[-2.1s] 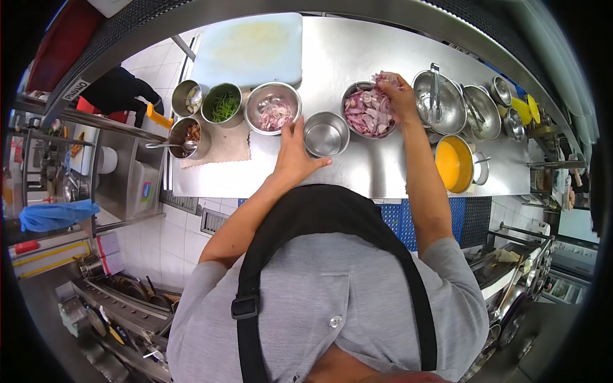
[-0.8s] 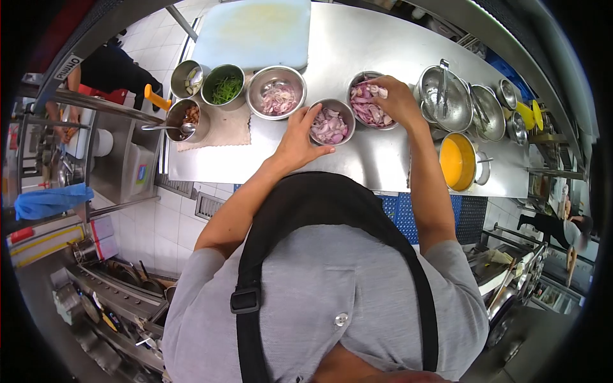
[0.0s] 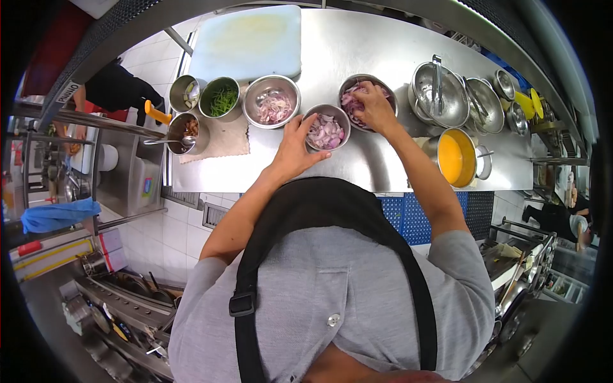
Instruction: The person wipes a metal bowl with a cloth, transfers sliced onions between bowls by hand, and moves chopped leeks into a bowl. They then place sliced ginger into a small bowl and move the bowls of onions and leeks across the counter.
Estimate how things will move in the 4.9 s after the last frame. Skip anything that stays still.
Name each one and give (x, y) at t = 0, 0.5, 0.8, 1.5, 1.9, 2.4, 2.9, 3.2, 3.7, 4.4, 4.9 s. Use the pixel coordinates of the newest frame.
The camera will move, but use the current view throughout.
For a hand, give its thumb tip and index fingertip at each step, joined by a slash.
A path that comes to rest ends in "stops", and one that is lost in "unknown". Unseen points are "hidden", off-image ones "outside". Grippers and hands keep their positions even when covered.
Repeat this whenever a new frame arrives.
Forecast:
handful of sliced red onion: (361, 95) (367, 93) (375, 81) (321, 131) (326, 130) stops
right hand: (356, 111)/(352, 95) (366, 100)/(364, 87) (366, 91)/(363, 80) (328, 131)/(316, 121) (376, 111)/(374, 105) (371, 150)/(375, 147) (358, 106)/(354, 94) (373, 108)/(365, 90) (372, 122)/(362, 93) (373, 108)/(369, 98) (379, 101)/(378, 93)

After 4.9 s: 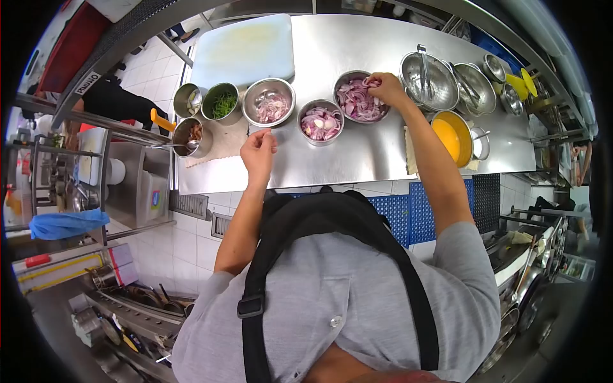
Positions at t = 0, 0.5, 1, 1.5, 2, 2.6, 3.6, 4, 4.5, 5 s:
shallow steel mixing bowl: (269, 102) (269, 102) (269, 102) (269, 102) (269, 103) (288, 104) (313, 93) (276, 87) (297, 86) (304, 90)
handful of sliced red onion: (371, 84) (371, 71) (319, 113) (317, 121) (317, 121) hidden hidden hidden hidden hidden
left hand: (269, 132)/(270, 130) (268, 140)/(270, 137) (272, 138)/(274, 135) (287, 132)/(288, 131) (261, 120)/(261, 124) (271, 125)/(271, 132) (293, 119)/(292, 128) (265, 114)/(266, 120) (278, 112)/(281, 117) (282, 113)/(282, 122)
right hand: (369, 92)/(368, 85) (365, 79)/(362, 71) (325, 125)/(318, 113) (332, 126)/(326, 122) (331, 103)/(330, 98) (323, 104)/(317, 99) (301, 119)/(303, 111) (308, 122)/(307, 117) (293, 114)/(294, 111) (302, 106)/(304, 102)

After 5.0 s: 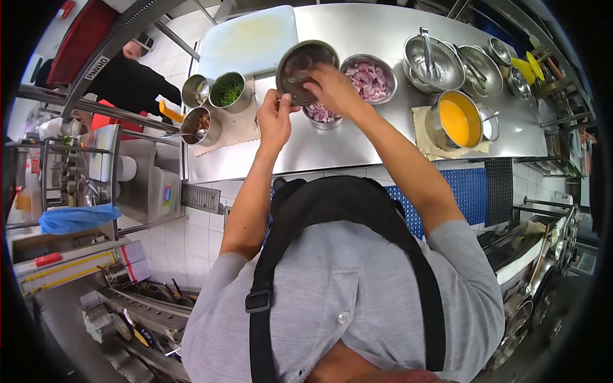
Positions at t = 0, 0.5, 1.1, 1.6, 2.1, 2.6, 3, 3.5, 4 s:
small steel cup for onions: (324, 112) (324, 112) (324, 112) (327, 103) (325, 102) (265, 118) (231, 125) stops
shallow steel mixing bowl: (307, 72) (317, 66) (288, 64) (344, 44) (386, 66) (351, 94) (306, 119) (292, 114) (292, 114)
small steel cup for leeks: (197, 91) (197, 91) (197, 91) (197, 91) (197, 91) (197, 91) (197, 91) (197, 91) (241, 66)
left hand: (287, 94)/(287, 103) (297, 90)/(299, 96) (279, 87)/(282, 95) (339, 115)/(325, 87) (316, 94)/(308, 86) (247, 130)/(250, 136) (219, 138)/(225, 145) (189, 99)/(187, 103) (220, 80)/(220, 72)
right hand: (306, 86)/(308, 82) (320, 82)/(317, 76) (325, 95)/(324, 90) (369, 53)/(371, 61) (409, 82)/(408, 87) (377, 100)/(380, 106) (329, 115)/(336, 121) (325, 117)/(328, 124) (304, 60)/(286, 71)

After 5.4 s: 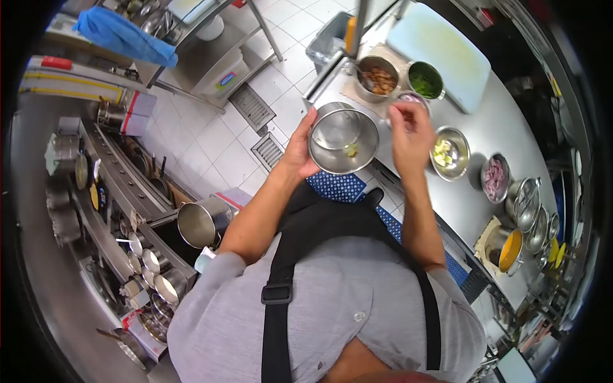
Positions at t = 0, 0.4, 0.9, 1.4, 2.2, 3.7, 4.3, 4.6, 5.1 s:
small steel cup for leeks: (343, 138) (257, 121) (184, 78) (154, 106) (105, 97) (83, 92) (115, 66) (112, 80) (84, 92)
blue cloth: (125, 36) (125, 36) (125, 36) (125, 36) (91, 50) (85, 55) (101, 39) (100, 43) (83, 58)
left hand: (312, 108)/(344, 116) (237, 108)/(257, 107) (167, 76)/(184, 71) (139, 116)/(153, 105) (96, 100)/(99, 94) (75, 98)/(77, 86) (98, 82)/(104, 74) (119, 78)/(122, 74) (86, 84)/(91, 69)
right hand: (385, 115)/(385, 111) (252, 142)/(242, 131) (200, 91)/(201, 91) (288, 44)/(286, 41) (111, 96)/(109, 96) (88, 90)/(86, 92) (124, 38)/(123, 41) (111, 69)/(106, 58) (90, 62)/(83, 60)

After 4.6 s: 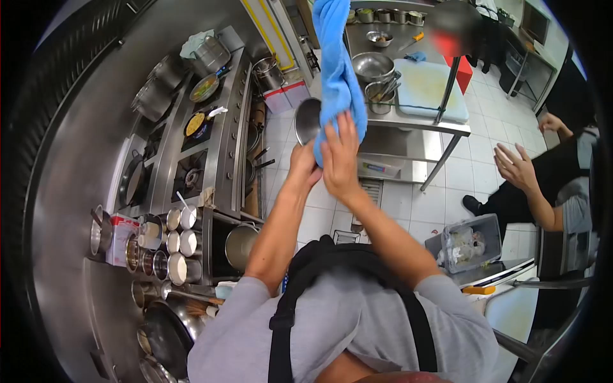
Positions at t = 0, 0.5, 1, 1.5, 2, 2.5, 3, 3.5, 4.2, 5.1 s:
small steel cup for leeks: (309, 123) (282, 126) (326, 304) (363, 368) outside outside stops
blue cloth: (338, 81) (341, 85) (339, 59) stops
left hand: (318, 135)/(323, 130) (289, 134)/(307, 116) (310, 312)/(333, 310) outside outside outside outside outside outside outside
right hand: (326, 140)/(330, 118) (326, 168)/(317, 134) outside outside outside outside outside outside outside outside

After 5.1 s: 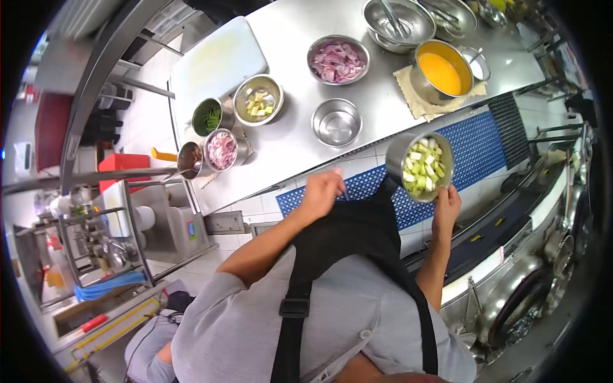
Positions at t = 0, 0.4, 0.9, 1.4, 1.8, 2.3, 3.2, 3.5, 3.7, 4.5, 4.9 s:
steel pot of chopped leeks: (423, 167) (370, 111) (364, 99) stops
handful of chopped leeks: hidden hidden hidden (345, 103) (340, 105) (342, 111) (347, 116) (349, 118) (350, 116) (353, 101) (355, 95)
left hand: (341, 174)/(341, 186) (305, 134)/(299, 138) (354, 138)/(350, 115) (354, 131)/(342, 116) (350, 130)/(337, 114) (350, 137)/(338, 119) (357, 141)/(347, 123) (359, 141)/(349, 123) (360, 141)/(350, 123) (346, 132)/(330, 109) (338, 145)/(307, 101)
right hand: (441, 185)/(437, 191) (397, 127)/(398, 131) (347, 118)/(350, 81) (350, 123)/(340, 89) (346, 121)/(334, 94) (347, 125)/(336, 101) (352, 130)/(342, 108) (353, 130)/(343, 111) (352, 129)/(345, 113) (357, 114)/(351, 99) (355, 108)/(349, 97)

